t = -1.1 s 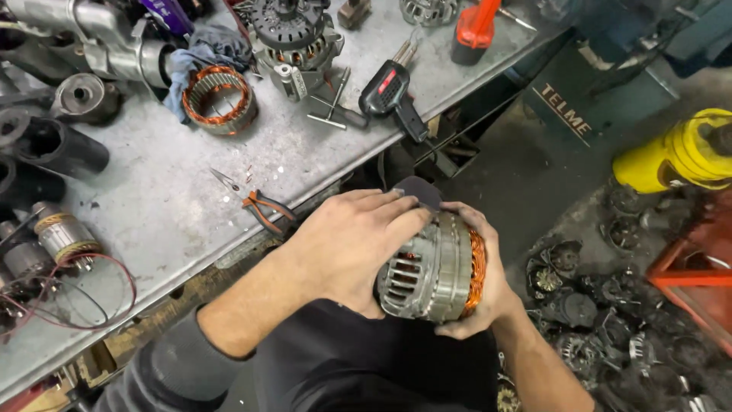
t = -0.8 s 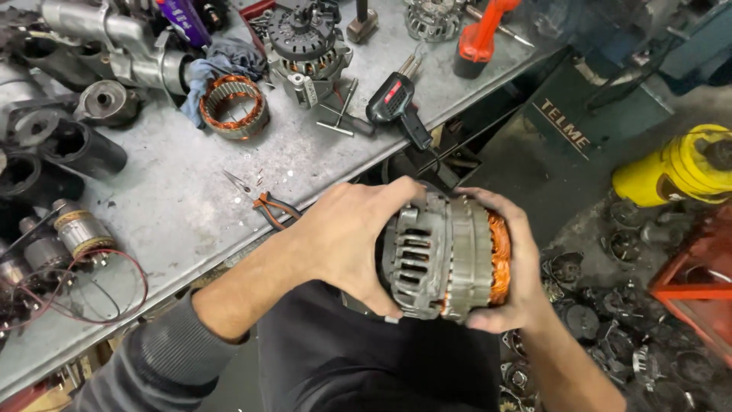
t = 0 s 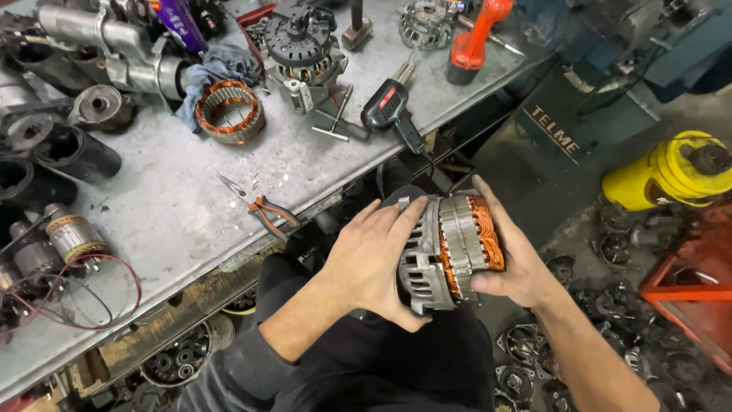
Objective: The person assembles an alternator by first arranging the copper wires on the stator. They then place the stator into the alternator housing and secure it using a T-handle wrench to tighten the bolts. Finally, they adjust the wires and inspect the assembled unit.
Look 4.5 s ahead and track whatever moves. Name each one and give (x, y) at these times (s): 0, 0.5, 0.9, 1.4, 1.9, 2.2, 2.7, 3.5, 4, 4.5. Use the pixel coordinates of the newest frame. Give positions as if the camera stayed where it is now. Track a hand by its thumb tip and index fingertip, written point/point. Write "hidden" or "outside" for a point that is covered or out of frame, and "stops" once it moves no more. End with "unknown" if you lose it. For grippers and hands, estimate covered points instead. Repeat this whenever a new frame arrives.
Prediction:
silver alternator housing with copper-wound stator: (448, 252) (445, 259) (451, 256) (462, 265) (448, 269) (457, 264) (402, 225) (451, 282) (463, 268) (443, 250)
left hand: (425, 318)/(417, 196) (418, 330)/(421, 202) (428, 329)/(430, 199) (398, 256)/(413, 227) (412, 250)/(419, 242) (355, 226)/(390, 189) (317, 205)/(384, 189) (405, 296)/(421, 228) (423, 281)/(419, 221) (389, 241)/(392, 213)
right hand: (471, 285)/(476, 183) (453, 304)/(472, 195) (466, 287)/(480, 199) (534, 274)/(491, 205) (518, 284)/(469, 210) (521, 270)/(477, 203) (496, 225)/(449, 176) (522, 306)/(500, 224) (530, 263)/(481, 210) (523, 231)/(469, 200)

